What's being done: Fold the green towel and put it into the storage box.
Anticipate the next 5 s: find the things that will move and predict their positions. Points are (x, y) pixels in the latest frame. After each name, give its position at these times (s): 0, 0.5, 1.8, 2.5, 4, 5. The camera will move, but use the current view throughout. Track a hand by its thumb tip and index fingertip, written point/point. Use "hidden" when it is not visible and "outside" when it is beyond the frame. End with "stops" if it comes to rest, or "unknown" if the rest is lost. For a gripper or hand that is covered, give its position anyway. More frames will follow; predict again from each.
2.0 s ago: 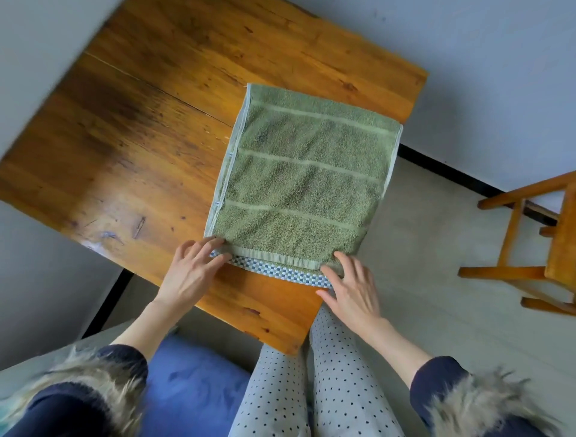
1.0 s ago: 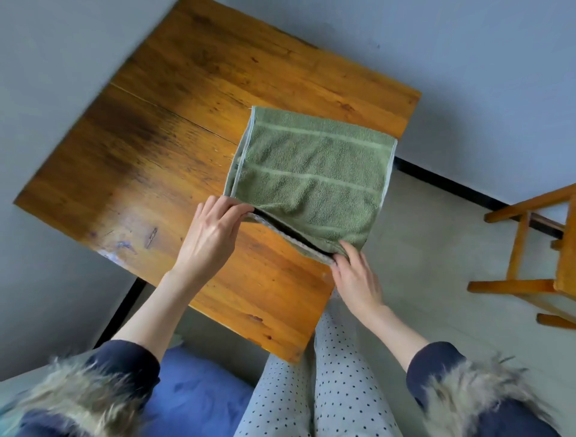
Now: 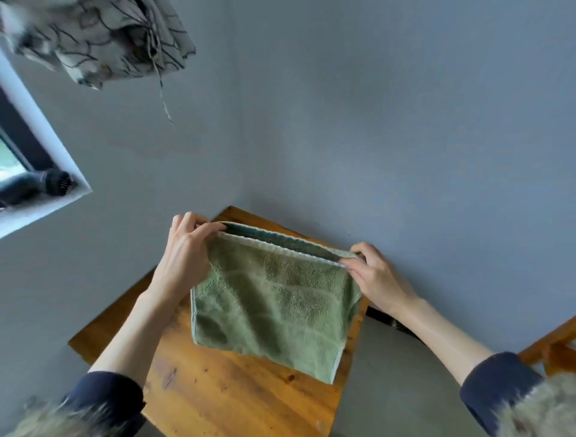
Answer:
green towel: (273, 300) (253, 269) (251, 274) (238, 221) (275, 354) (271, 352)
left hand: (204, 236)/(221, 227) (157, 210)/(167, 205) (130, 226)/(145, 222) (134, 206)/(149, 205) (204, 341)/(213, 340) (259, 360)/(255, 342)
right hand: (350, 273)/(345, 266) (340, 220)/(337, 215) (336, 198)/(336, 193) (314, 177)/(315, 176) (327, 320)/(325, 321) (284, 358)/(283, 335)

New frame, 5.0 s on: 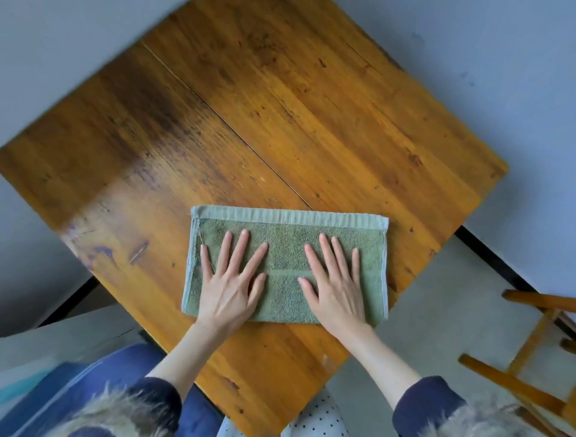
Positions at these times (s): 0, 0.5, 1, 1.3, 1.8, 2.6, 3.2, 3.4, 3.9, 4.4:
green towel: (285, 265) (290, 261) (287, 262) (286, 264) (285, 268) (336, 268) (341, 268) stops
left hand: (265, 274)/(264, 243) (233, 249)/(238, 227) (197, 285)/(178, 292) (198, 281)/(183, 289) (197, 282)/(203, 276) (372, 302)/(365, 267) (386, 325)/(389, 303) (346, 311)/(360, 294) (340, 254)/(335, 221) (339, 294)/(336, 262)
right hand: (302, 279)/(308, 245) (304, 269)/(312, 238) (267, 306)/(272, 272) (265, 306)/(271, 272) (273, 304)/(275, 270) (391, 258)/(379, 261) (380, 249)/(381, 253) (397, 252)/(398, 241) (360, 253)/(365, 223) (368, 294)/(371, 265)

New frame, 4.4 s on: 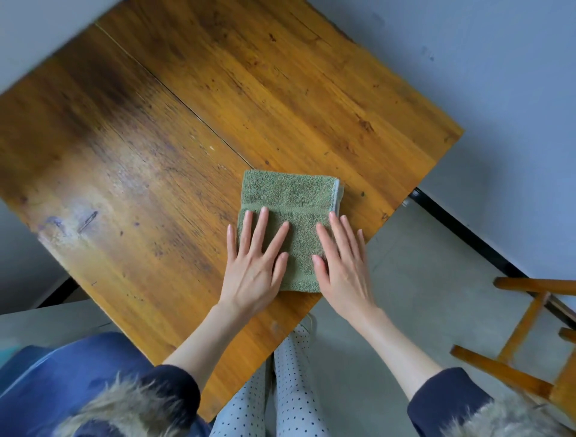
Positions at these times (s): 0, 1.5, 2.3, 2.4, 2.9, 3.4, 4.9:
green towel: (291, 231) (225, 269) outside outside outside outside outside
left hand: (284, 253)/(284, 224) (179, 295)/(163, 263) unknown
right hand: (317, 255)/(320, 226) (263, 253)/(257, 220) outside outside outside outside outside

